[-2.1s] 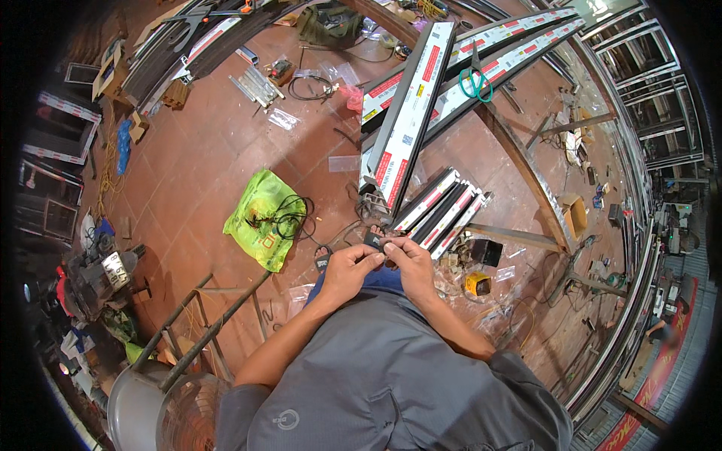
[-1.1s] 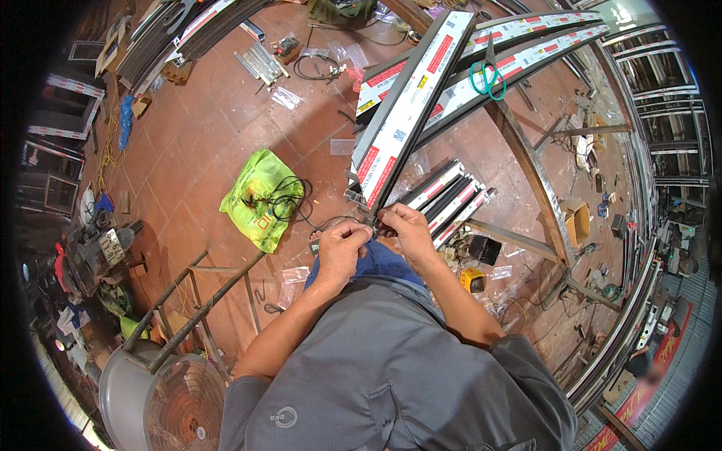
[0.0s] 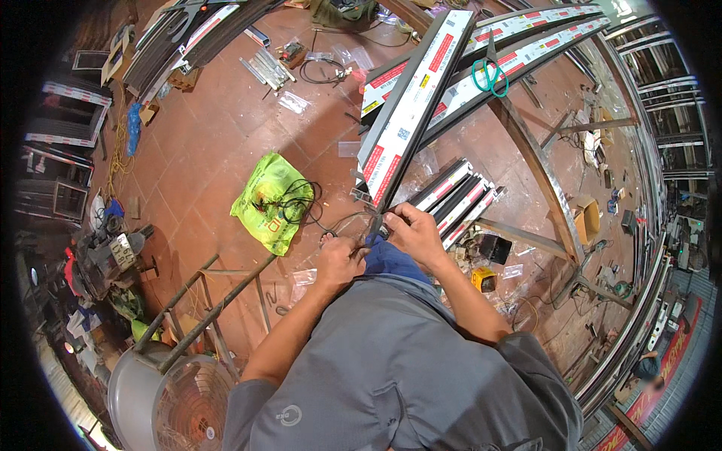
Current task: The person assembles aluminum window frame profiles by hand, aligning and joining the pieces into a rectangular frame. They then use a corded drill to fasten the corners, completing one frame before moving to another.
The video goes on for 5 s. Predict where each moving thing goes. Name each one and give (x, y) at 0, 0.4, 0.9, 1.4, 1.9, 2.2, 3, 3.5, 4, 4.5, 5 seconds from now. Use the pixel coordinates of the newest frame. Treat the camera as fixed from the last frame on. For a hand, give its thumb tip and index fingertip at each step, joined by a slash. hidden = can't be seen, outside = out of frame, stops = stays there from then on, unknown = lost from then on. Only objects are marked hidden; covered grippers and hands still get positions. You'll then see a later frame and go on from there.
short aluminum profile with white label film: (415, 105) (415, 105) (414, 102) (416, 99) (410, 102) (353, 107) (297, 57) (277, 67) (278, 88) (279, 80) (340, 45)
black rubber seal strip: (373, 229) (372, 227) (382, 220) (383, 201) (375, 224) (370, 238) (353, 217) (336, 231) (324, 259) (332, 250) (364, 219)
left hand: (365, 251)/(359, 250) (366, 253)/(357, 251) (365, 198)/(386, 208) (380, 184)/(386, 193) (306, 169)/(321, 180) (359, 119)/(347, 112) (312, 77)/(284, 59) (287, 88)/(263, 67) (270, 111)/(267, 94) (273, 104)/(276, 85) (384, 70)/(334, 25)
right hand: (387, 217)/(389, 224) (383, 212)/(391, 219) (400, 181)/(408, 188) (395, 183)/(405, 192) (384, 199)/(382, 197) (370, 218)/(367, 214) (350, 239)/(355, 242) (340, 252)/(347, 256) (320, 272)/(337, 271) (329, 264)/(338, 257) (371, 199)/(385, 202)

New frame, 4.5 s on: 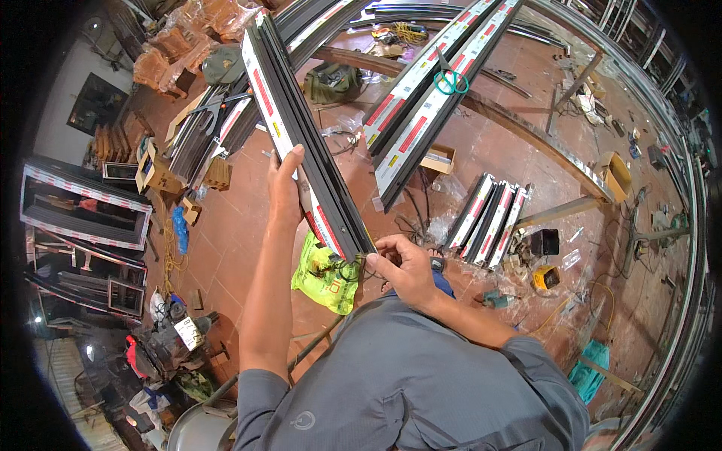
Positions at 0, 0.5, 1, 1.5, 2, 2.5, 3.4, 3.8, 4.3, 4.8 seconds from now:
short aluminum profile with white label film: (300, 140) (333, 98) (393, 78) (332, 74) (301, 86) (284, 111) (319, 98) (366, 105) (381, 143) (375, 179)
black rubber seal strip: (371, 246) (390, 216) (410, 210) (400, 208) (383, 210) (366, 254) (381, 239) (380, 257) (362, 295) (347, 308)
left hand: (299, 149)/(299, 142) (358, 102)/(320, 89) (410, 93)/(364, 69) (351, 74)/(322, 74) (318, 84)/(293, 84) (306, 120)/(272, 109) (342, 113)/(296, 96) (380, 130)/(332, 100) (385, 202)/(344, 149) (375, 237)/(344, 188)
right hand: (372, 257)/(378, 252) (390, 199)/(401, 198) (420, 120)/(429, 124) (408, 236)/(400, 233) (393, 228)/(398, 234) (358, 229)/(370, 228) (375, 198)/(383, 199) (392, 108)/(399, 112) (424, 69)/(433, 77) (438, 73)/(445, 84)

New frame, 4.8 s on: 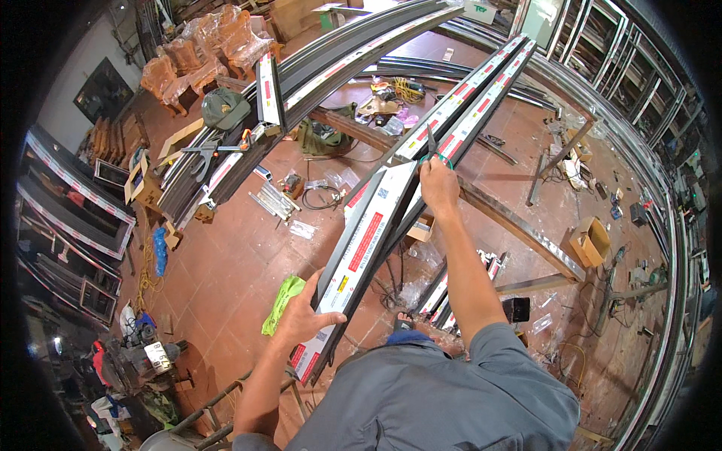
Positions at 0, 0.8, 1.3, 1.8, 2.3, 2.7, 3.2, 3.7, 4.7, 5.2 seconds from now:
short aluminum profile with white label film: (352, 266) (337, 216) (325, 192) (312, 192) (316, 197) (319, 200) (324, 207) (310, 208) (303, 196) (353, 198)
black rubber seal strip: (316, 374) (349, 318) (363, 311) (356, 313) (359, 307) (358, 315) (350, 332) (359, 329) (353, 315) (374, 329)
left hand: (346, 320)/(323, 270) (339, 242)/(326, 223) (331, 198)/(320, 192) (317, 201)/(304, 196) (324, 206)/(304, 193) (323, 212)/(307, 193) (312, 211)/(315, 202) (292, 200)/(304, 202) (301, 202)/(287, 189) (366, 224)/(340, 195)
right hand: (427, 161)/(431, 172) (349, 293)/(353, 302) (364, 336)/(373, 346) (360, 330)/(351, 331) (361, 318)/(358, 314) (360, 323)/(367, 320) (343, 346)/(355, 328) (355, 346)/(366, 340) (358, 326)/(359, 323) (374, 280)/(384, 281)

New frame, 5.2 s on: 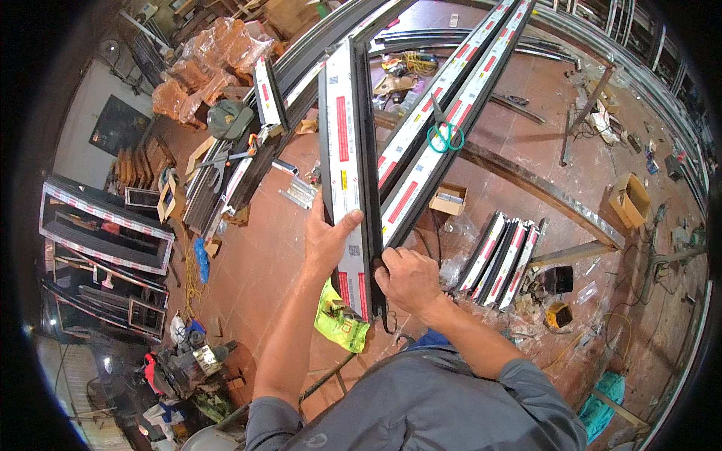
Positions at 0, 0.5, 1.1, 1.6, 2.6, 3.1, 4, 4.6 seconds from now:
short aluminum profile with white label film: (347, 186) (372, 180) (386, 217) (378, 205) (388, 204) (388, 205) (401, 204) (411, 198)
black rubber seal strip: (386, 319) (387, 310) (380, 339) (384, 331) (387, 308) (387, 315) (394, 308) (408, 316)
left hand: (363, 212)/(336, 186) (382, 209)/(358, 181) (392, 254)/(366, 221) (385, 239)/(363, 210) (349, 303)/(355, 302) (387, 325)/(393, 331) (390, 314)/(397, 321) (392, 325)/(400, 328)
right hand: (382, 268)/(393, 268) (388, 238)/(398, 237) (412, 172)/(420, 177) (401, 193)/(410, 198) (407, 164)/(415, 168) (406, 165)/(414, 166) (414, 172)/(422, 174) (416, 174)/(425, 175)

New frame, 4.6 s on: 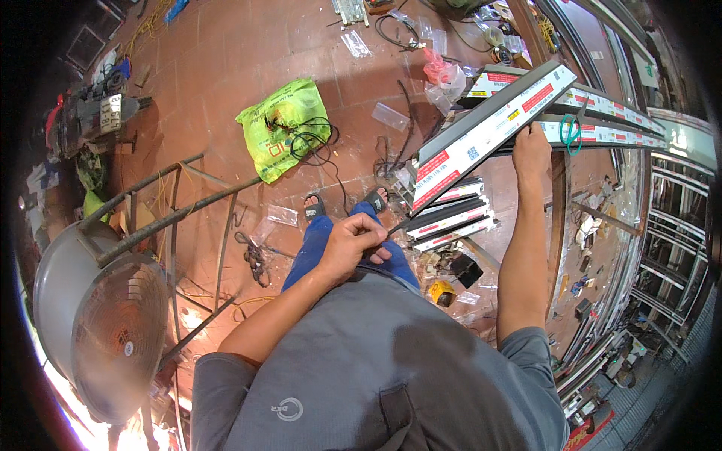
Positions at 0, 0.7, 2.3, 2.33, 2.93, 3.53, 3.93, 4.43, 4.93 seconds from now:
short aluminum profile with white label film: (494, 127) (492, 130) (511, 128) (513, 128) (516, 123) (508, 128) (503, 132) (497, 143) (487, 140)
black rubber seal strip: (398, 225) (408, 227) (388, 220) (388, 219) (390, 214) (385, 222) (383, 228) (389, 232) (387, 232)
left hand: (381, 225)/(384, 233) (391, 240)/(395, 238) (381, 203)/(382, 223) (380, 202)/(381, 222) (377, 205)/(375, 213) (369, 226)/(373, 224) (370, 229)/(377, 225) (375, 241)/(374, 243) (364, 246)/(367, 245)
right hand: (526, 123)/(525, 130) (528, 125)/(529, 133) (498, 133)/(495, 142) (499, 133)/(496, 141) (533, 108)/(527, 113) (534, 109)/(532, 116) (529, 116)/(526, 121) (466, 118)/(516, 105) (524, 126)/(532, 120)

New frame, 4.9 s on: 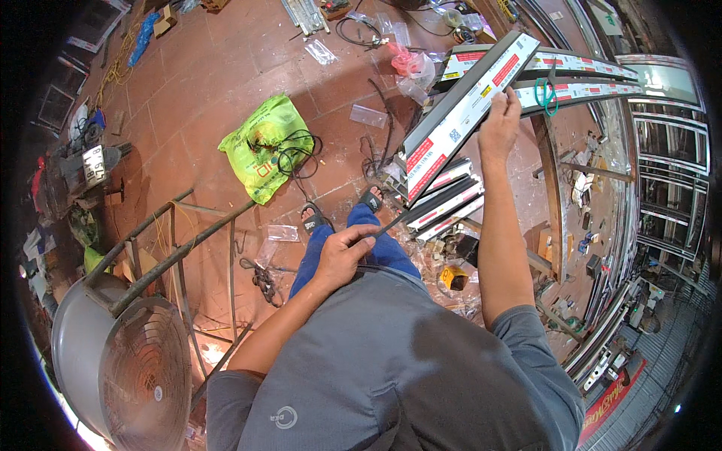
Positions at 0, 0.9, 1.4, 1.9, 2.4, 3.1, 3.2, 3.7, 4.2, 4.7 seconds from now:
short aluminum profile with white label film: (470, 109) (471, 111) (468, 112) (464, 101) (472, 97) (477, 96) (486, 88) stops
black rubber seal strip: (393, 222) (392, 223) (397, 214) (387, 214) (389, 213) (388, 211) (378, 209) (394, 191) (394, 189) (410, 192)
teal-handled scissors: (547, 90) (547, 90) (547, 90) (547, 90) (547, 90) (547, 90) (547, 90) (547, 85) (534, 101) (438, 254)
left hand: (373, 240)/(375, 239) (379, 238)/(382, 232) (391, 217)/(395, 216) (384, 219)/(384, 221) (382, 221)/(380, 220) (378, 221)/(379, 225) (381, 216)/(381, 223) (394, 199)/(391, 206) (395, 196)/(390, 200) (405, 203)/(405, 201)
right hand: (500, 94)/(506, 87) (497, 97)/(500, 105) (506, 86)/(508, 93) (507, 73)/(506, 78) (516, 71)/(511, 73) (507, 74)/(505, 79) (517, 71)/(517, 78) (525, 90)/(535, 92) (525, 102)/(538, 106) (431, 257)/(427, 246)

